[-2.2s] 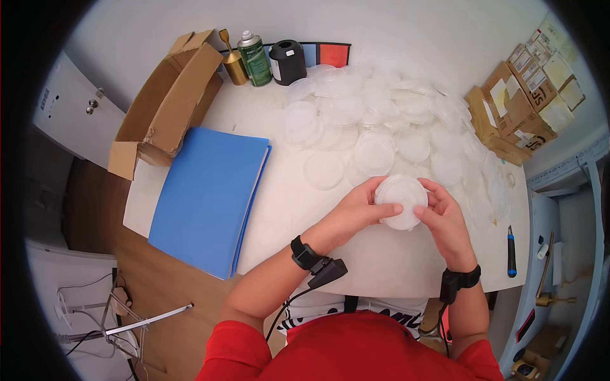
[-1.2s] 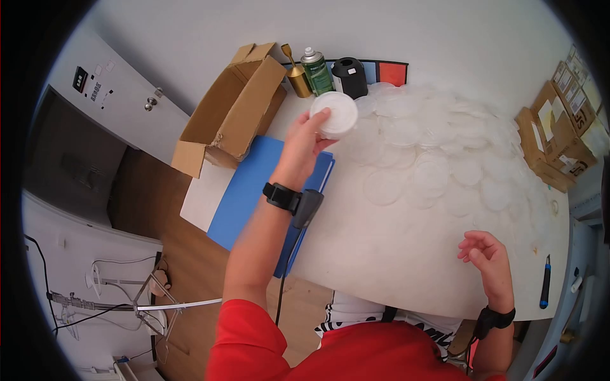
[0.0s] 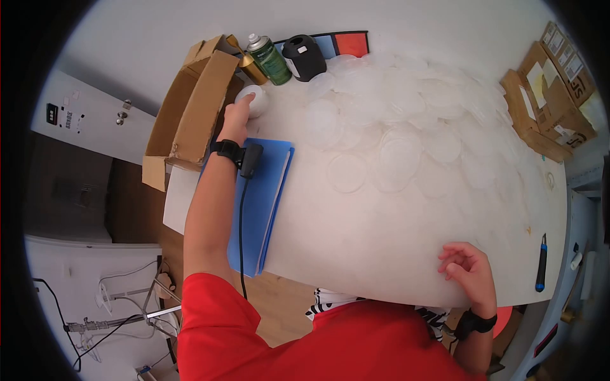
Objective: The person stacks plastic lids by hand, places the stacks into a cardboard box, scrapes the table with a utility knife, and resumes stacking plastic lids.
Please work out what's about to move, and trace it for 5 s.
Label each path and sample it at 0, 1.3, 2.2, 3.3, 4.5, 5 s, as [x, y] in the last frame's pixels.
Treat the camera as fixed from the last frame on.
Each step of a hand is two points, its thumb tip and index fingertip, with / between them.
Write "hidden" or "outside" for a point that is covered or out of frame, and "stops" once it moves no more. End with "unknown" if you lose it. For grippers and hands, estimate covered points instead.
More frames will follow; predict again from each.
small stack of clear plastic lids: hidden [490, 232] [489, 220] [381, 168] [391, 184] [406, 194]
clear round plastic lid: hidden hidden hidden hidden [474, 120] [407, 194]
left hand: [252, 93]/[244, 103] [366, 144]/[368, 143] [361, 157]/[368, 156] [376, 168]/[384, 166] [384, 180]/[397, 169] [388, 171]/[410, 174]
right hand: [447, 266]/[445, 248] [482, 243]/[490, 239] [486, 238]/[486, 241] [460, 192]/[464, 191] [463, 137]/[482, 108] [410, 220]/[414, 173]

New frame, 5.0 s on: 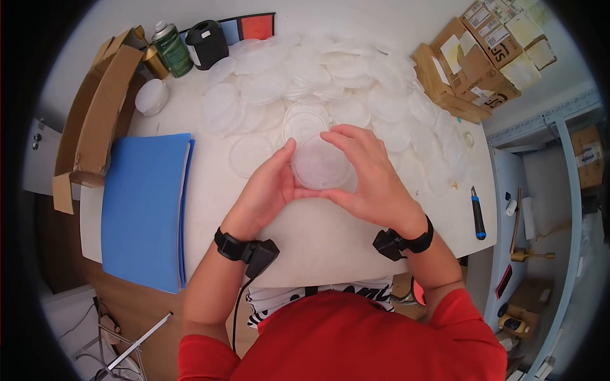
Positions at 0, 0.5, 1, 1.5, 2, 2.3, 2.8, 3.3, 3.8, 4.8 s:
small stack of clear plastic lids: [319, 166] [321, 167] [327, 170] [331, 178] [327, 185] [324, 184] [324, 182] [325, 183] [324, 182] [308, 161]
left hand: [296, 142]/[321, 144] [312, 161]/[324, 154] [322, 169]/[330, 159] [317, 163]/[325, 160] [324, 174]/[331, 171] [320, 175]/[327, 173] [320, 170]/[328, 169] [321, 171]/[328, 168] [320, 175]/[328, 167] [298, 152]/[309, 147]
right hand: [329, 191]/[326, 137] [345, 201]/[367, 156] [354, 158]/[345, 150] [352, 170]/[347, 166] [347, 174]/[342, 170] [393, 141]/[398, 138] [388, 157]/[397, 144] [388, 153]/[394, 141] [391, 149]/[394, 138] [378, 177]/[386, 169]

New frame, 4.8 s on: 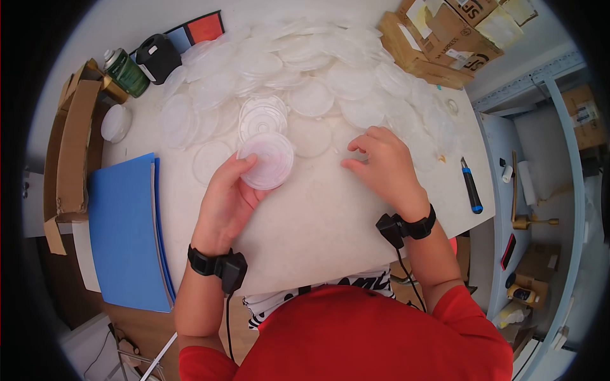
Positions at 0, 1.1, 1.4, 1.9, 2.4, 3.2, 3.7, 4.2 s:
small stack of clear plastic lids: [266, 160] [265, 162] [274, 166] [293, 183] [289, 181] [284, 163] [243, 138] [247, 136]
clear round plastic lid: [356, 145] [310, 174] [284, 165] [295, 178] hidden hidden hidden hidden
left hand: [251, 154]/[266, 144] [235, 140]/[269, 135] [239, 141]/[275, 140] [268, 156]/[294, 161] [287, 176]/[293, 161] [283, 176]/[286, 160] [238, 146]/[249, 134] [242, 150]/[254, 134]
right hand: [350, 163]/[358, 153] [334, 141]/[331, 152] [310, 145]/[309, 153] [318, 157]/[318, 162] [317, 147]/[314, 149] [315, 145]/[311, 146] [329, 110]/[328, 108] [331, 113]/[328, 113]

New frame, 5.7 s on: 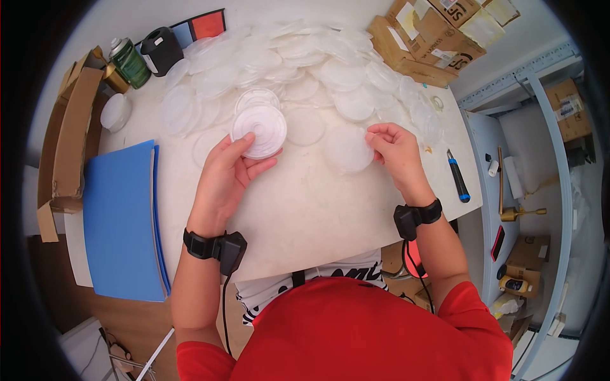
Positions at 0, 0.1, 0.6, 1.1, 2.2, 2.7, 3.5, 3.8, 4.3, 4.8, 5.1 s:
small stack of clear plastic lids: [259, 131] [260, 131] [281, 150] [283, 149] [293, 152] [295, 152] [289, 154] [288, 166] [282, 171] [218, 127] [221, 129]
translucent round plastic lid: [348, 148] [348, 145] [294, 133] [286, 141] hidden hidden hidden hidden hidden hidden hidden
left hand: [249, 131]/[262, 127] [250, 132]/[263, 127] [265, 143]/[283, 135] [253, 131]/[284, 132] [281, 151]/[292, 143] [281, 154]/[294, 144] [267, 145]/[281, 141] [271, 143]/[282, 141] [275, 149]/[283, 150] [193, 117]/[207, 111] [198, 117]/[214, 110]
right hand: [368, 137]/[368, 134] [368, 134]/[368, 131] [318, 160]/[311, 153] [306, 185]/[297, 176] [300, 159]/[306, 113] [307, 151]/[311, 112] [310, 158]/[307, 138] [305, 167]/[301, 149] [303, 166]/[297, 154] [304, 149]/[308, 137] [299, 145]/[306, 141]

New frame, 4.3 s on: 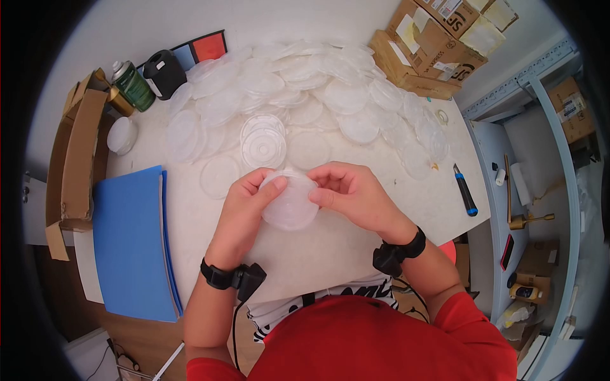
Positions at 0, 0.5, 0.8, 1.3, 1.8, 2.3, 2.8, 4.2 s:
small stack of clear plastic lids: [289, 200] [224, 156] [227, 158] [244, 163] [245, 163] [257, 169] [269, 176] [276, 176]
clear round plastic lid: [310, 151] [310, 151] [308, 151] [331, 149] [330, 152] [323, 153] [278, 169] [276, 246]
left hand: [282, 179]/[289, 179] [199, 148]/[213, 140] [203, 148]/[219, 139] [219, 152]/[239, 144] [220, 152]/[238, 145] unknown
right hand: [309, 196]/[303, 182] [311, 175]/[314, 163] [305, 171]/[312, 166] [356, 139]/[357, 148] [356, 139]/[362, 155] [349, 141]/[353, 154] [304, 195]/[306, 193] [319, 166]/[314, 171]

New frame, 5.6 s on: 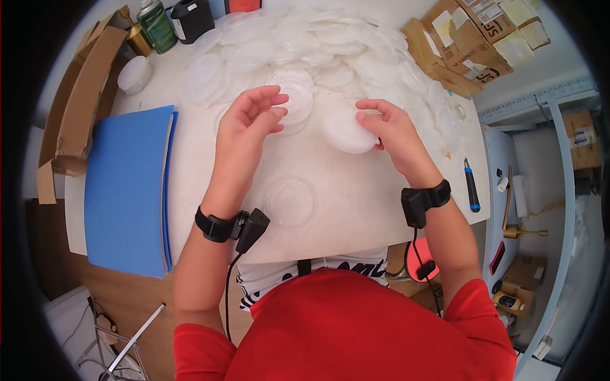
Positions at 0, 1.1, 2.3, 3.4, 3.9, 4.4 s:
small stack of clear plastic lids: [349, 130] [343, 138] [266, 97] [311, 130] [316, 150] [313, 154]
clear round plastic lid: [289, 201] [289, 201] [287, 196] [317, 128] [320, 140] [311, 132]
left hand: [277, 108]/[279, 90] [282, 107]/[286, 95] [252, 88]/[274, 84] [272, 93]/[315, 106] [310, 118]/[329, 127] [310, 121]/[318, 123]
right hand: [356, 117]/[356, 110] [355, 128]/[359, 117] [309, 226]/[314, 219] [355, 117]/[348, 123] [349, 126]/[346, 129] [339, 149]/[344, 144]

